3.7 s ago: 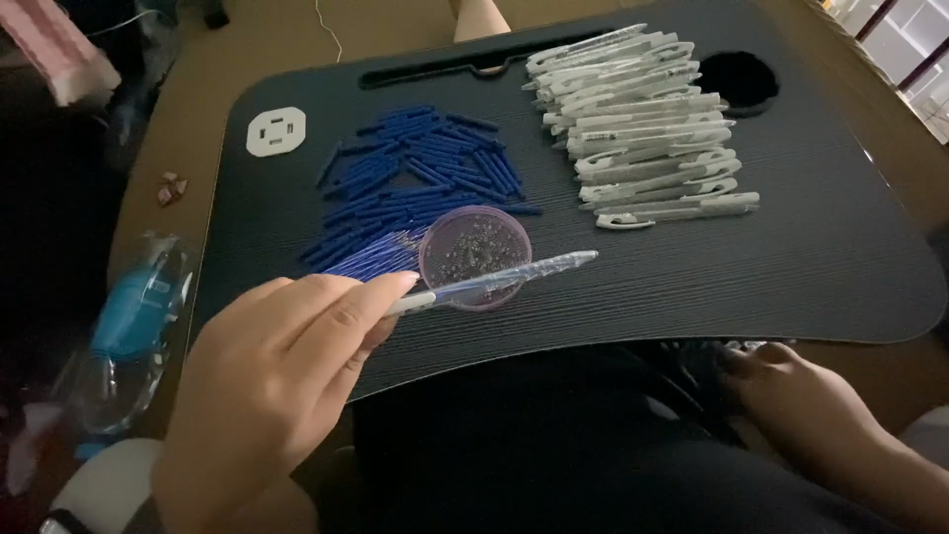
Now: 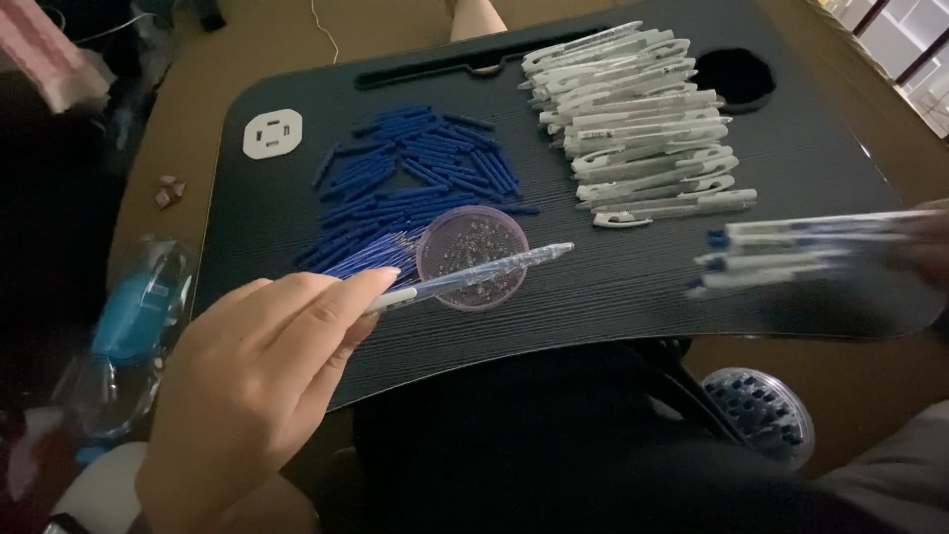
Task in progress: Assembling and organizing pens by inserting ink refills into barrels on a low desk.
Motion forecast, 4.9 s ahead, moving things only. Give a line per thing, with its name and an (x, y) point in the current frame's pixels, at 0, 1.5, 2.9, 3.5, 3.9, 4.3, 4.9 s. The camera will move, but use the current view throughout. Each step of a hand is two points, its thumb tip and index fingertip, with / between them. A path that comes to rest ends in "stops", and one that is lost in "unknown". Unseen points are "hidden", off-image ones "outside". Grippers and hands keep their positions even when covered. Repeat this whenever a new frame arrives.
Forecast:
white and clear pen: (463, 279) (464, 281) (504, 313) hidden hidden hidden hidden
bunch of assembled pens: hidden (731, 260) (784, 236) stops
blue pen plunger: hidden hidden (444, 313) (412, 272) (390, 244) (336, 210) hidden
blue ink refill: hidden hidden hidden hidden (468, 232) (493, 191) (495, 210)
left hand: (369, 319)/(383, 269) (367, 319)/(383, 270) (484, 322)/(460, 291) (473, 318)/(447, 325) (368, 269)/(357, 261) (313, 229)/(303, 234) (312, 250)/(323, 214)

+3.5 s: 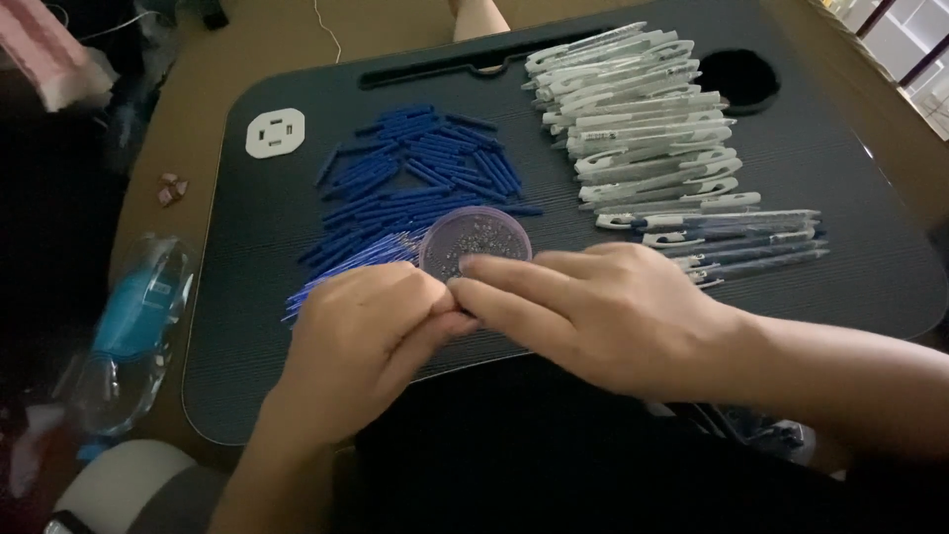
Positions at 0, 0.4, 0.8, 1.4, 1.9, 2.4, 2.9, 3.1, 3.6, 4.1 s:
white and clear pen: hidden hidden hidden hidden hidden hidden hidden (659, 142) (652, 83) (626, 95)
blue pen plunger: (407, 269) (386, 242) (333, 207) hidden hidden hidden hidden hidden hidden hidden
blue ink refill: hidden (464, 230) (490, 189) (492, 208) (352, 278) hidden hidden hidden hidden hidden
left hand: (468, 316)/(443, 323) (363, 267)/(352, 259) (310, 227)/(299, 231) (309, 247)/(320, 211) (390, 276)/(392, 246) (332, 308)/(346, 289) (314, 293)/(319, 286) (312, 298)/(320, 294) (321, 299)/(320, 293) (323, 312)/(340, 266)
right hand: (514, 319)/(460, 278) (552, 238)/(501, 206) (579, 202)/(546, 164) (577, 217)/(544, 180) (526, 264)/(469, 235) (545, 249)/(502, 227) (563, 228)/(529, 210) (601, 172)/(572, 155) (645, 84)/(637, 72) (630, 93)/(614, 87)

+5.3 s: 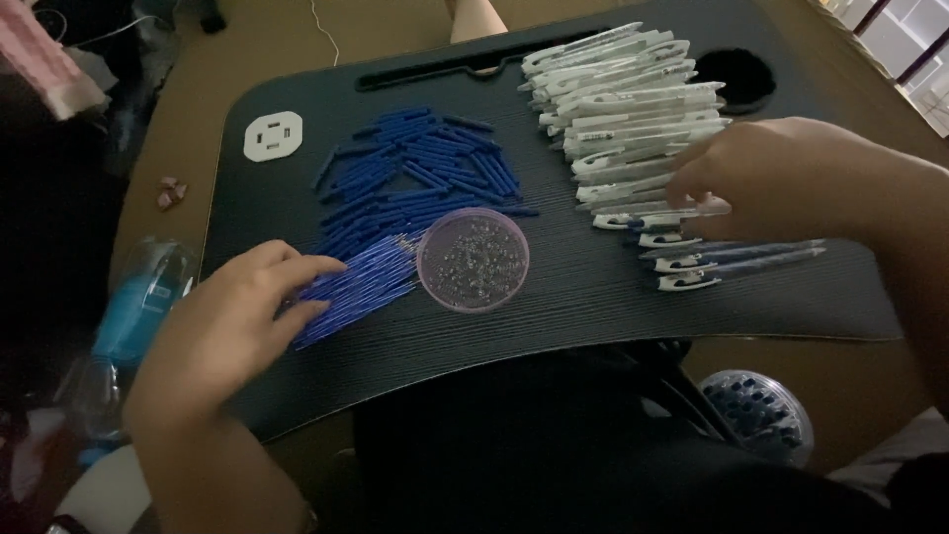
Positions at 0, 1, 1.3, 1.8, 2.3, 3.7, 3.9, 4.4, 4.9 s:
white and clear pen: (709, 211) (695, 226) (562, 350) (556, 385) (566, 386) (555, 357) (555, 360) (544, 364) (531, 335)
blue pen plunger: hidden hidden (533, 353) (518, 392) (533, 391) (518, 362) (519, 365) (518, 369) (504, 347)
left hand: (317, 314)/(335, 274) (330, 298)/(334, 252) (421, 339)/(415, 312) (503, 408)/(488, 393) (515, 415)/(497, 397) (481, 372)/(497, 357) (483, 374)/(492, 360) (508, 380)/(496, 370) (519, 356)/(496, 347)
right hand: (697, 222)/(688, 206) (686, 207)/(687, 196) (615, 354)/(571, 331) (605, 401)/(547, 366) (622, 401)/(565, 369) (595, 367)/(557, 334) (595, 371)/(557, 337) (593, 380)/(551, 347) (585, 369)/(539, 326)

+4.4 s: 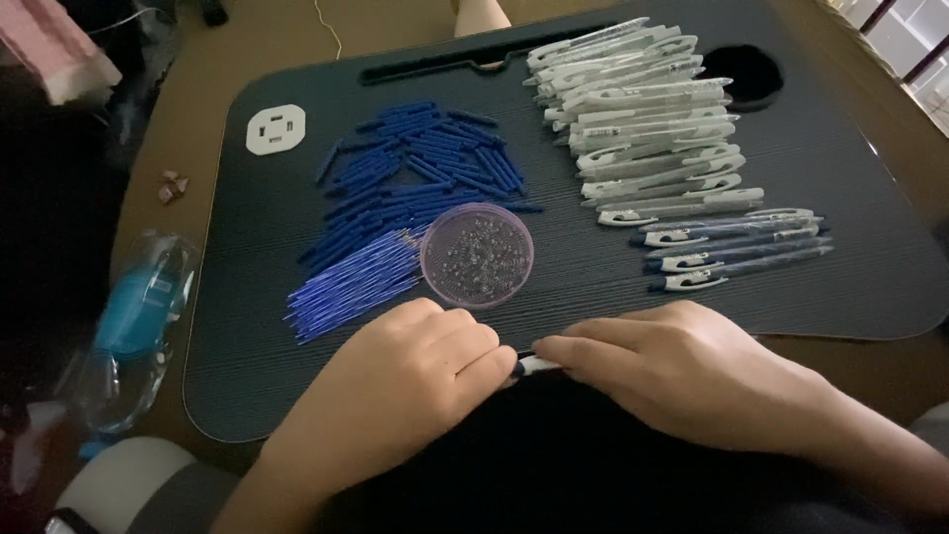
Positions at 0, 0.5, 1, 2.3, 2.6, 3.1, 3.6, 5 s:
white and clear pen: (544, 363) (535, 337) (522, 302) (647, 225) (645, 226) (635, 227) (560, 267) (650, 165)
blue pen plunger: (517, 368) (504, 347) (490, 324) (304, 237) (314, 238) hidden hidden hidden
blue ink refill: hidden hidden hidden (597, 224) (597, 224) (589, 228) (479, 280) hidden
left hand: (508, 379)/(496, 370) (519, 355)/(496, 346) (465, 337)/(460, 328) (268, 278)/(283, 263) (274, 281)/(298, 266) (282, 272)/(320, 253) (357, 293)/(371, 256) (329, 286)/(333, 279)
right hand: (592, 380)/(550, 346) (585, 369)/(539, 326) (568, 324)/(529, 306) (702, 271)/(645, 223) (697, 266)/(642, 223) (687, 267)/(636, 226) (613, 278)/(514, 257) (649, 159)/(612, 153)

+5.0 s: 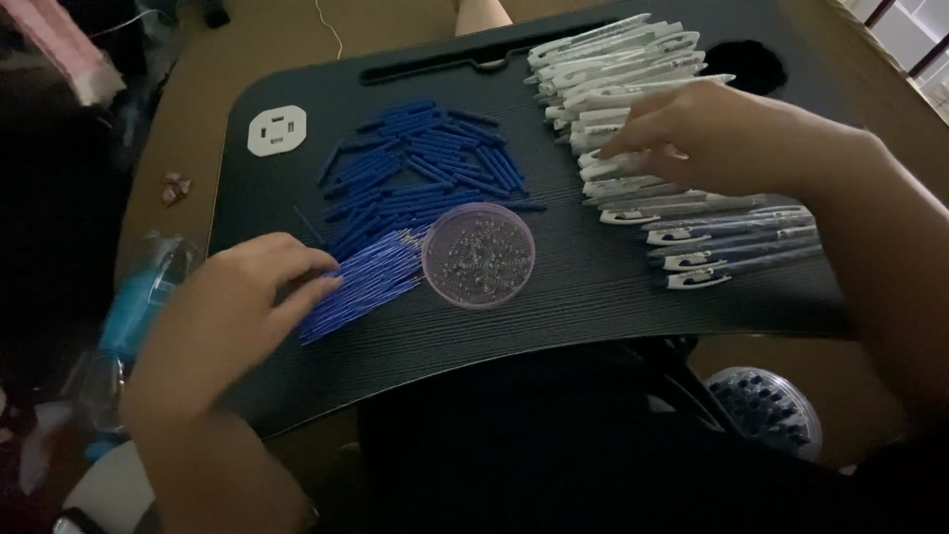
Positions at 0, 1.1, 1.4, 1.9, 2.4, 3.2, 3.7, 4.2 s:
bunch of assembled pens: (733, 248) (733, 248) (721, 267) (739, 262) stops
white and clear pen: hidden (725, 219) (719, 227) (733, 196) (649, 338) (564, 335) (567, 356) (564, 361)
blue pen plunger: hidden hidden hidden hidden (479, 348) (458, 337) hidden hidden
left hand: (328, 284)/(331, 276) (326, 291)/(327, 281) (329, 290)/(330, 280) (324, 293)/(323, 281) (480, 373)/(477, 307) (472, 351)/(456, 325) (476, 379)/(463, 361) (478, 388)/(465, 365)
right hand: (648, 154)/(611, 148) (732, 233)/(722, 224) (742, 231)/(727, 230) (719, 219)/(744, 205) (694, 363)/(668, 335) (647, 345)/(624, 329) (647, 356)/(629, 349) (645, 366)/(631, 346)

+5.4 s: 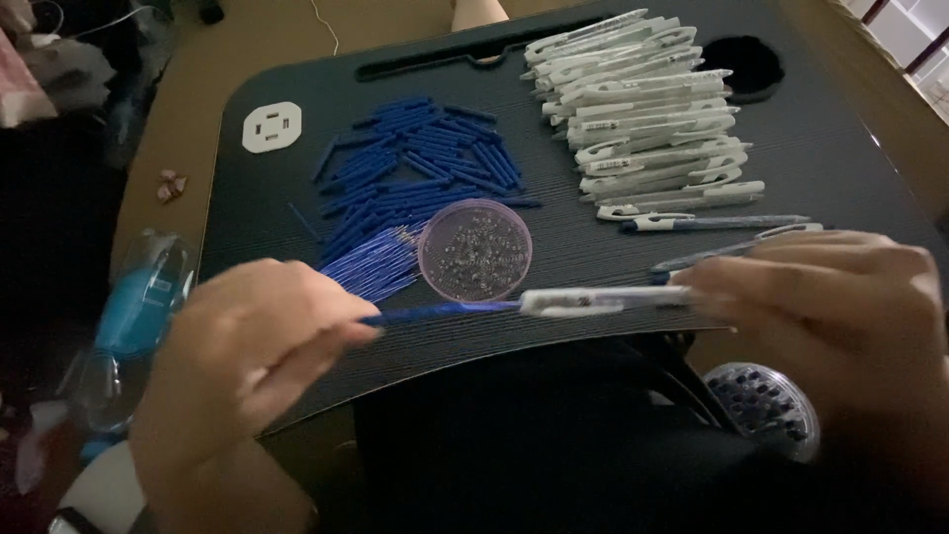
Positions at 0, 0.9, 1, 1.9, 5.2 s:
white and clear pen: (620, 300) (658, 230) (655, 230) (647, 239) (611, 112)
blue pen plunger: (397, 316) (317, 221) stops
blue ink refill: (477, 307) (490, 224) (489, 226) (482, 236) hidden
left hand: (375, 337)/(375, 325) (285, 240)/(277, 243) (271, 238)/(265, 243) (275, 263)/(287, 249) unknown
right hand: (720, 291)/(695, 289) (749, 250)/(725, 223) (746, 250)/(728, 225) (737, 255)/(726, 230) (635, 158)/(640, 140)

